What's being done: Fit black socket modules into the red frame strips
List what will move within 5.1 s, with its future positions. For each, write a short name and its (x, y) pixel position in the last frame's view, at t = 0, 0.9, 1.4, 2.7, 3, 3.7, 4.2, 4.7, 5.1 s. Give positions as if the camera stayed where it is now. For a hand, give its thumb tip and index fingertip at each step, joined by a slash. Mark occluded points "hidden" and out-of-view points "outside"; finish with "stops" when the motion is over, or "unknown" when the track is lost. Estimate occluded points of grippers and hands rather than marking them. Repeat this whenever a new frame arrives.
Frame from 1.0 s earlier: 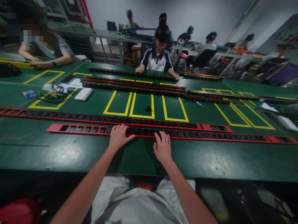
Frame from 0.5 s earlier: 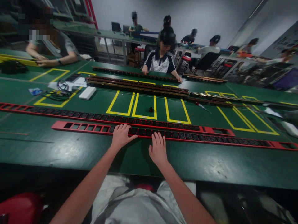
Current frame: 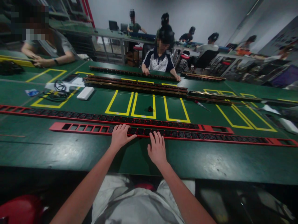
left hand: (136, 134)/(130, 129) (135, 134)/(130, 129) (132, 133)/(131, 128) (118, 128)/(117, 127) stops
right hand: (150, 144)/(150, 133) (150, 144)/(150, 133) (150, 144)/(150, 133) (144, 142)/(145, 130) (144, 142)/(144, 130) (144, 142)/(143, 132) (144, 142)/(143, 131) (143, 142)/(143, 132) (137, 142)/(137, 131)

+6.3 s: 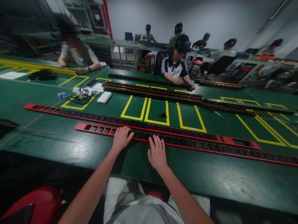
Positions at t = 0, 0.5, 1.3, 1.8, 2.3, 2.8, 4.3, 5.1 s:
left hand: (133, 133)/(132, 132) (130, 130)/(130, 131) (124, 129)/(126, 130) (124, 129)/(126, 130) (124, 129)/(126, 130) (124, 129)/(126, 130) (124, 129)/(127, 130) (109, 125)/(111, 126)
right hand: (150, 149)/(149, 138) (151, 148)/(150, 138) (143, 147)/(143, 136) (144, 147)/(143, 135) (144, 147)/(143, 137) (138, 144)/(137, 134) stops

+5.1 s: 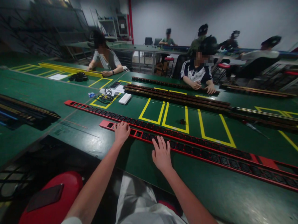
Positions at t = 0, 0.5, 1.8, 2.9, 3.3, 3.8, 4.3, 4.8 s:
red frame strip with black sockets: (188, 149) (188, 149) (188, 149) (188, 149) (188, 149) (188, 149) (199, 154) (199, 163)
left hand: (129, 126)/(130, 127) (127, 126)/(127, 128) (127, 126)/(128, 127) (127, 126)/(128, 128) (127, 126)/(128, 128) (127, 127)/(127, 129) (140, 139)/(139, 129) (131, 144)/(130, 131)
right hand: (154, 150)/(153, 139) (152, 149)/(152, 139) (148, 147)/(147, 136) (148, 147)/(147, 136) (148, 147)/(146, 137) (194, 158)/(196, 148) (228, 170)/(225, 158) (214, 175)/(213, 164)

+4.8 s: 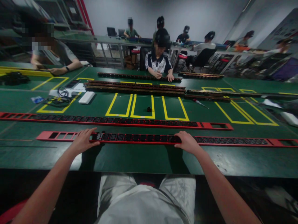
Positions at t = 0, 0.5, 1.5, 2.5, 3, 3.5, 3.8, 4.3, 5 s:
red frame strip with black sockets: (161, 139) (151, 141) (151, 141) (151, 141) (151, 141) (151, 141) (151, 141) (159, 141) (154, 121)
red frame strip with black sockets: (123, 121) (125, 121) (114, 119) (114, 146) (108, 153) (121, 157) (122, 157) (119, 157) (119, 157)
left hand: (99, 141)/(97, 129) (111, 125)/(114, 116) (101, 124)/(105, 115) (114, 151)/(119, 141) (117, 160)/(121, 149) (113, 161)/(117, 152) (115, 157)/(117, 149) (125, 145)/(129, 137) (117, 121)/(119, 114)
right hand: (175, 145)/(174, 137) (169, 129)/(167, 120) (179, 127)/(178, 122) (203, 161)/(201, 152) (206, 164)/(203, 155) (200, 164)/(194, 154) (198, 161)/(194, 152) (193, 148)/(189, 139) (174, 126)/(174, 120)

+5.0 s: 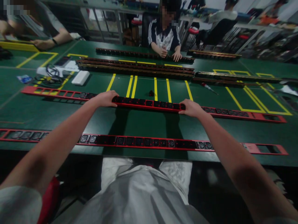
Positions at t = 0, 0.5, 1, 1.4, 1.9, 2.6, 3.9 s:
red frame strip with black sockets: (158, 105) (155, 103) (154, 104) (154, 104) (154, 104) (155, 102) (152, 93)
red frame strip with black sockets: (119, 142) (119, 142) (125, 141) (127, 134) (126, 132) (141, 133) (141, 133)
left hand: (117, 104)/(119, 97) (116, 103)/(116, 94) (118, 145)/(116, 134) (120, 136)/(116, 128) (121, 134)/(117, 126) (134, 105)/(129, 98) (141, 99)/(135, 88)
right hand: (179, 111)/(180, 105) (172, 109)/(172, 102) (180, 148)/(180, 137) (180, 140)/(181, 131) (178, 137)/(178, 129) (174, 109)/(177, 101) (167, 97)/(170, 89)

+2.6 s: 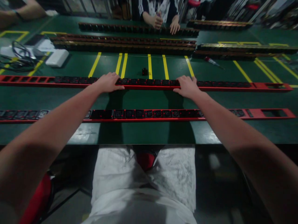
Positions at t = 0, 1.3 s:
red frame strip with black sockets: (149, 83) (145, 72)
left hand: (124, 87)/(119, 80) (132, 79)/(125, 67)
right hand: (172, 89)/(175, 80) (163, 75)/(167, 66)

